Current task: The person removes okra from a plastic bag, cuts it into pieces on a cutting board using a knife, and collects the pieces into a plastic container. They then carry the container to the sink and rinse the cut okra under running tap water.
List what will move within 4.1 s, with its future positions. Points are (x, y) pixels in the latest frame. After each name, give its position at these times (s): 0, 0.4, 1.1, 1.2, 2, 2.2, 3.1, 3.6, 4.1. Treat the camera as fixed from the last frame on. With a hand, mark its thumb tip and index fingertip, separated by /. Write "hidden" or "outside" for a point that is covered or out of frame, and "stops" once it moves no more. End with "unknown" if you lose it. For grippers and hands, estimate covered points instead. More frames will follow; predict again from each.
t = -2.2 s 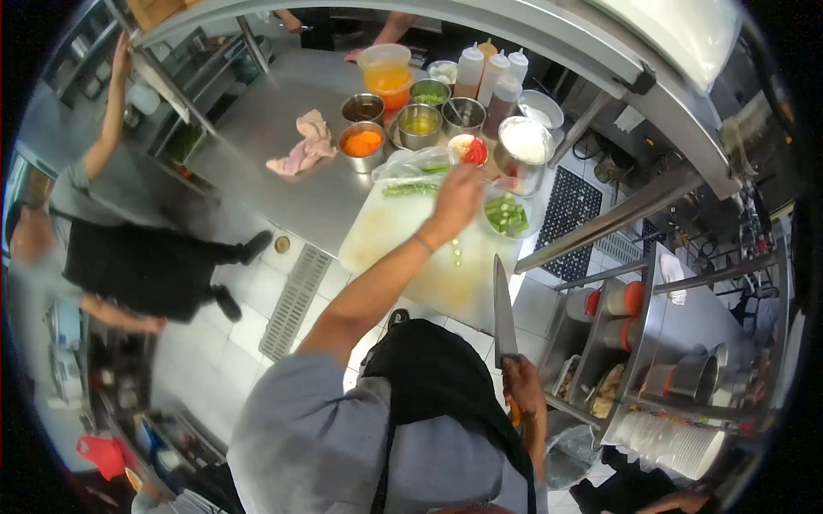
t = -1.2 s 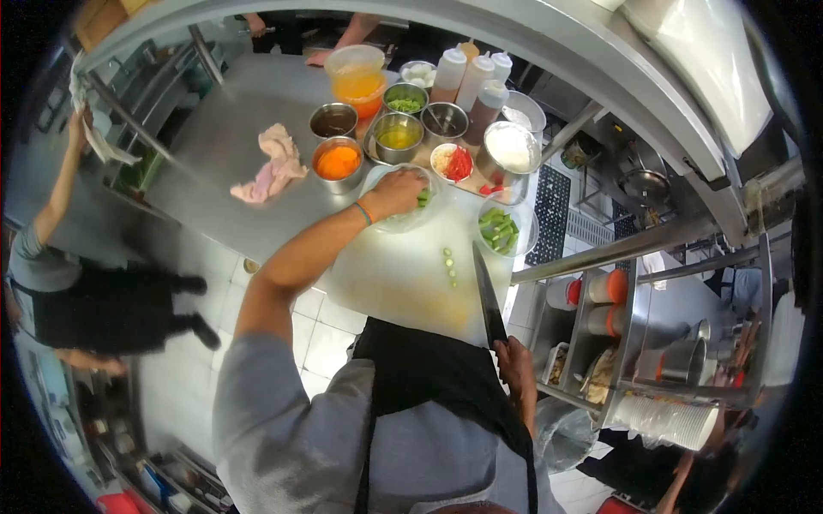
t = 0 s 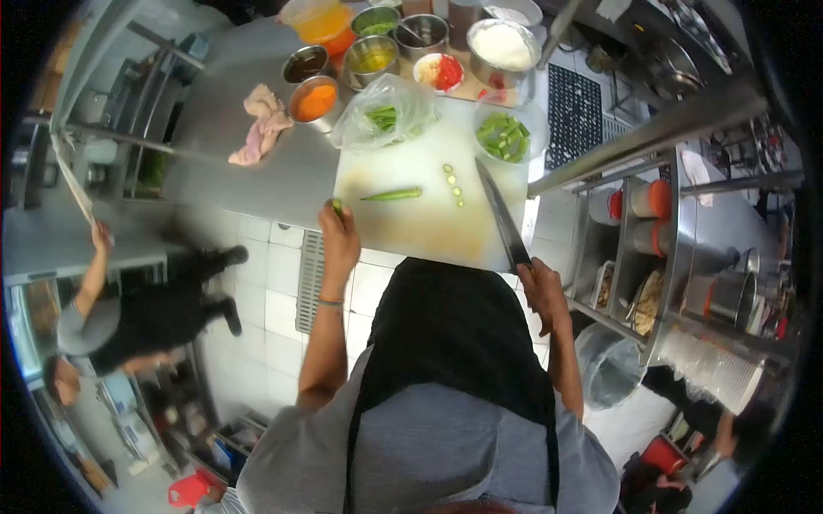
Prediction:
large chef's knife with yellow handle: (505, 225) (508, 234) (474, 241) (474, 240) (435, 249) (429, 246) (450, 222) (445, 217) (469, 211)
bunch of green okra pods: (390, 195) (402, 191) (427, 200) (427, 200) (414, 207) (414, 204) (413, 201) (411, 194) (419, 181)
left hand: (350, 206)/(339, 199) (403, 196)/(407, 178) (430, 209)/(426, 191) (431, 208)/(427, 192) (392, 233)/(387, 225) (392, 230)/(388, 227) (401, 219)/(396, 208) (404, 211)/(402, 193) (421, 199)/(410, 169)
right hand: (519, 267)/(526, 276) (524, 278)/(531, 283) (503, 281)/(508, 281) (505, 280)/(508, 279) (472, 281)/(481, 279) (464, 278)/(475, 277) (478, 259)/(486, 260) (466, 247)/(471, 247) (486, 255)/(492, 258)

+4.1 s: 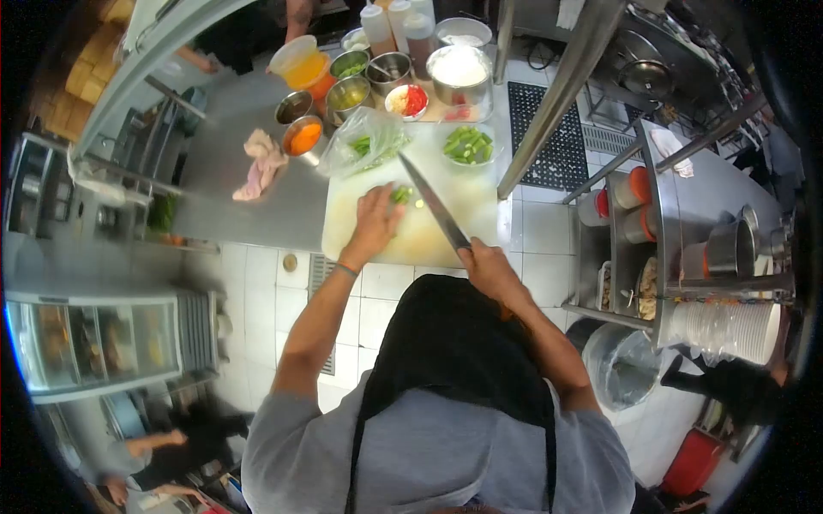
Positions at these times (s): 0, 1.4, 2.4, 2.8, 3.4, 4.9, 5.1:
large chef's knife with yellow handle: (441, 213) (492, 243) hidden hidden (580, 375) (439, 200) (441, 197)
small pile of okra trimmings: (418, 202) (418, 202) (371, 198) hidden hidden hidden hidden
left hand: (399, 210)/(387, 186) (406, 197)/(396, 177) (373, 192)/(371, 178) (488, 323)/(491, 315) (515, 385)/(527, 373) (382, 141)/(381, 139) (366, 135)/(363, 135)
right hand: (462, 251)/(470, 255) (510, 288)/(515, 293) (409, 287)/(412, 268) (514, 381)/(523, 372) (573, 415)/(577, 411) (457, 239)/(470, 223) (456, 240)/(472, 209)

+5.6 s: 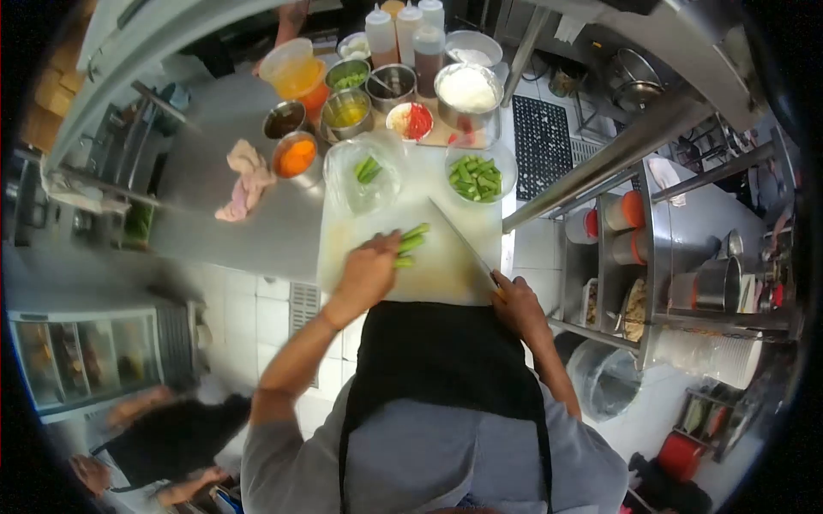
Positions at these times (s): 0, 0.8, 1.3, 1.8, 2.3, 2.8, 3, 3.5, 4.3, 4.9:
large chef's knife with yellow handle: (471, 252) (468, 260) (482, 274) (459, 249) (441, 277) (432, 281) (429, 279) (457, 273) (465, 260) (448, 254)
bunch of green okra pods: (409, 243) (438, 247) (445, 245) (445, 244) (429, 250) stops
left hand: (388, 258)/(393, 232) (450, 259)/(428, 226) (446, 256)/(438, 232) (445, 254)/(440, 231) (420, 289)/(408, 267) (411, 281)/(407, 277) (411, 283)/(406, 276) (423, 269)/(414, 254) (428, 262)/(420, 242) (428, 262)/(423, 243)
right hand: (493, 297)/(495, 271) (491, 302)/(491, 282) (511, 312)/(513, 303) (492, 284)/(493, 282) (487, 309)/(497, 305) (475, 307)/(483, 303) (474, 303)/(482, 299) (496, 308)/(504, 306) (498, 298)/(505, 297) (476, 291)/(483, 290)

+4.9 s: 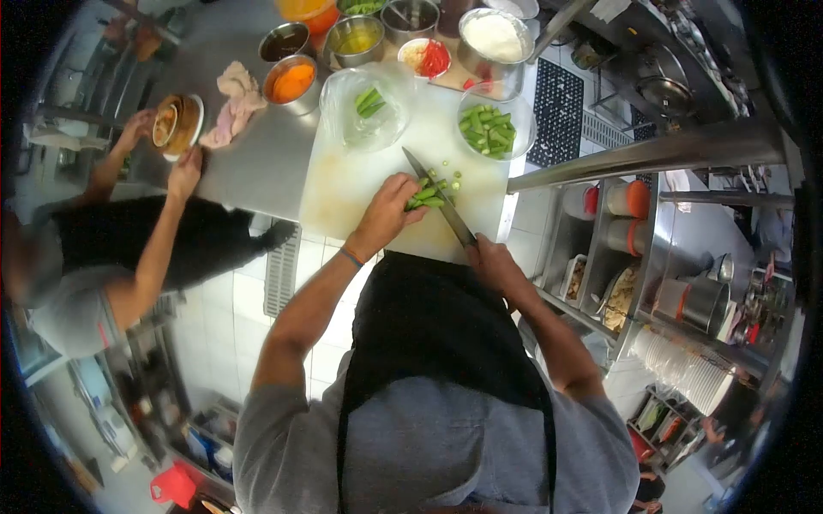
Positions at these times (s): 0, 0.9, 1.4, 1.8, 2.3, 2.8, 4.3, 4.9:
large chef's knife with yellow handle: (445, 206) (494, 234) (489, 237) (489, 232) (487, 229) (491, 235) (449, 284) (568, 379)
bunch of green okra pods: (426, 195) (423, 168) (502, 112) hidden hidden hidden hidden hidden
left hand: (423, 212)/(421, 191) (431, 174)/(423, 165) (511, 112)/(509, 100) (406, 177)/(403, 166) (404, 190)/(398, 179) (462, 149)/(443, 116) (421, 187)/(410, 165) (591, 349)/(581, 348)
right hand: (469, 250)/(477, 250) (510, 288)/(514, 289) (505, 285)/(508, 284) (505, 285)/(508, 284) (505, 281)/(508, 280) (509, 280)/(511, 282) (452, 308)/(457, 302) (551, 415)/(556, 416)

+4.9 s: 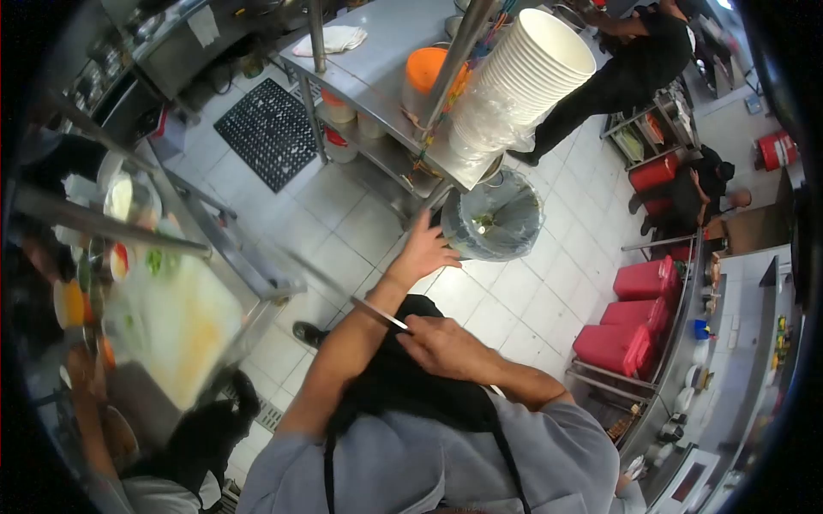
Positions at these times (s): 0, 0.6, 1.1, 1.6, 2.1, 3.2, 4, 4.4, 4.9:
large chef's knife with yellow handle: (360, 303) (278, 301) (215, 304) (216, 297) (229, 291) (215, 294) stops
clear plastic bag: (126, 319) (126, 319) (135, 318) (121, 322) (117, 327) (131, 295) (128, 302) stops
curved green okra pod: hidden hidden hidden hidden hidden hidden (98, 336) (170, 335) (158, 341)
green okra pod: hidden hidden hidden hidden hidden hidden (102, 345) (167, 345) (143, 343)
left hand: (428, 221)/(436, 227) (300, 397)/(294, 403) (136, 320)/(137, 316) (121, 321)/(119, 316) (152, 357)/(151, 360) (124, 306)/(127, 302) (90, 345)/(93, 345) (157, 346)/(161, 346) (147, 342)/(138, 342)
right hand: (400, 343)/(412, 336) (326, 323)/(339, 317) (241, 323)/(251, 319) (239, 320)/(250, 315) (250, 308)/(262, 302) (242, 306)/(257, 297) stops

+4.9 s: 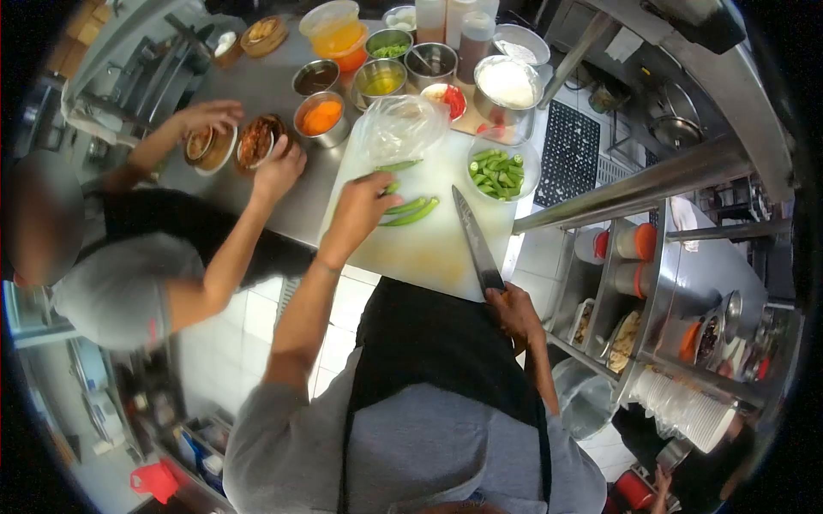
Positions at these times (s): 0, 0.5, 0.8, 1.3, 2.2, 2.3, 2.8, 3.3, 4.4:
large chef's knife with yellow handle: (480, 247) (481, 244) (483, 245) (470, 244) (462, 233) (459, 224) (433, 261) (424, 258) (459, 244)
green okra pod: (406, 207) (419, 207) (434, 206) (442, 223) (444, 229) (446, 228) (429, 228) stops
curved green okra pod: (411, 216) (428, 212) (443, 219) (443, 232) (443, 235) (445, 235) (432, 237) stops
green okra pod: (390, 188) (413, 186) (432, 196) (440, 214) (431, 217) stops
left hand: (399, 197)/(389, 181) (423, 231)/(421, 205) (439, 226)/(435, 204) (445, 239)/(443, 218) (445, 238)/(444, 221) (447, 241)/(445, 218) (399, 247)/(397, 240) (398, 245)/(398, 243) (415, 244)/(411, 230)
right hand: (489, 290)/(493, 294) (495, 286)/(503, 285) (496, 287)/(502, 282) (491, 288)/(496, 278) (483, 277)/(488, 277) (482, 268)/(487, 268) (460, 303)/(471, 302) (452, 296)/(462, 294) (481, 286)/(489, 288)

